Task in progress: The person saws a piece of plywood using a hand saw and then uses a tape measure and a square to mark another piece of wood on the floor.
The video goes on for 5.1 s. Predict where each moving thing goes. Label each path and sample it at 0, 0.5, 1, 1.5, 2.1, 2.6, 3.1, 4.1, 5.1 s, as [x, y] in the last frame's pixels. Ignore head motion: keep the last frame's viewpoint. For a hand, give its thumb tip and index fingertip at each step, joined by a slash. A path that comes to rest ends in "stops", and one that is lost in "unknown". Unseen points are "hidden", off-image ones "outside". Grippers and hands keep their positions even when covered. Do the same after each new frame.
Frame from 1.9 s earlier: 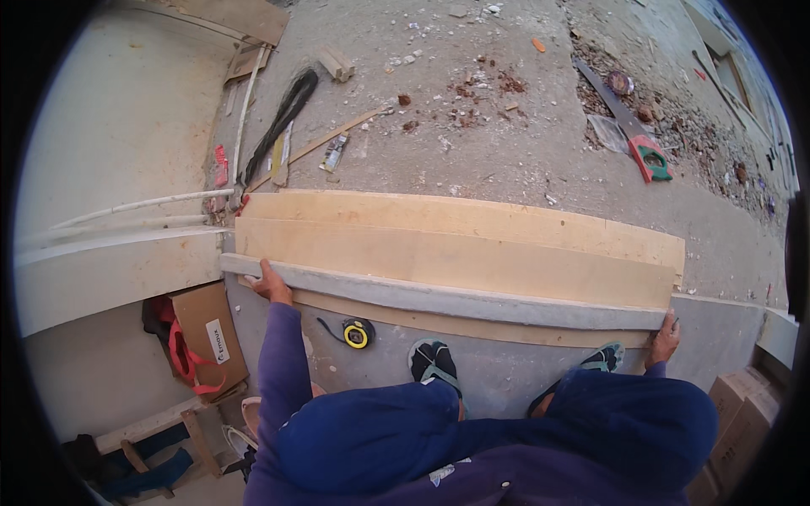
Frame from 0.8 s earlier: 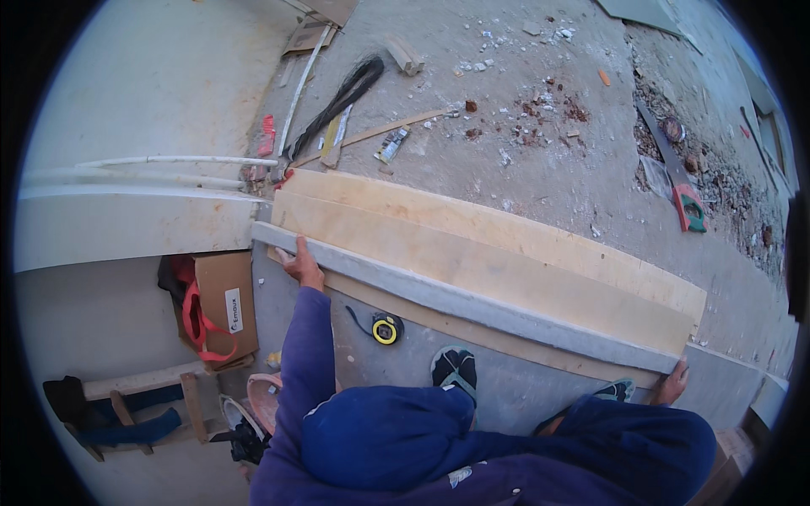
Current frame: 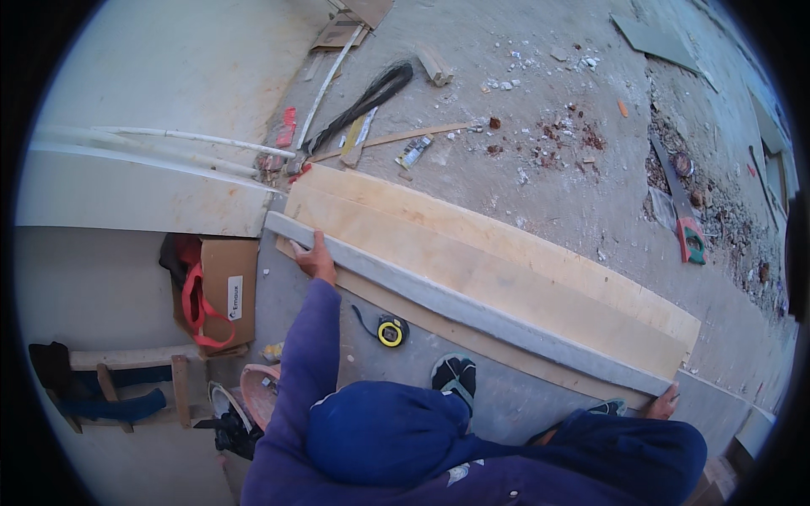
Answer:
long grey straightedge: [453, 306] [436, 293] [435, 297] [513, 337] [517, 335] [488, 323] [432, 300] [413, 290] [387, 276]
small thin marking blade: hidden hidden hidden [668, 399] [662, 399] [682, 402] [699, 231] [433, 158] [289, 213]
left hand: [316, 230]/[291, 240] [319, 230]/[292, 241] [316, 229]/[289, 240] [307, 228]/[283, 242] [302, 223]/[285, 240] [315, 226]/[283, 236] [354, 265]/[303, 238] [363, 265]/[311, 239] [369, 264]/[314, 236]
right hand: [675, 382]/[672, 386] [676, 371]/[674, 386] [671, 381]/[670, 394] [670, 382]/[665, 394] [666, 382]/[663, 395] [681, 386]/[676, 400] [694, 230]/[702, 226] [427, 149]/[440, 149] [295, 212]/[295, 210]

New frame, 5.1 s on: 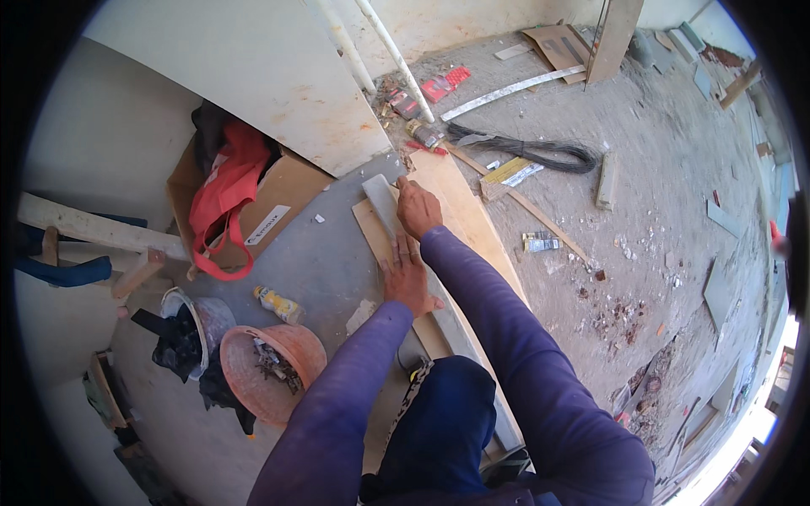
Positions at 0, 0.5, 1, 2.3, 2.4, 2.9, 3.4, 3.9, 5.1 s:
long grey straightedge: [453, 331] [451, 329] [451, 329] [444, 328] [446, 328] [447, 327] [449, 333] [451, 338] [457, 357]
right hand: [403, 190]/[402, 185] [397, 191]/[395, 190] [434, 265]/[431, 259] [452, 304]/[446, 294] [460, 317]/[454, 308] [413, 227]/[410, 218] [495, 382]/[489, 372] [465, 338]/[461, 326] [483, 374]/[475, 356]

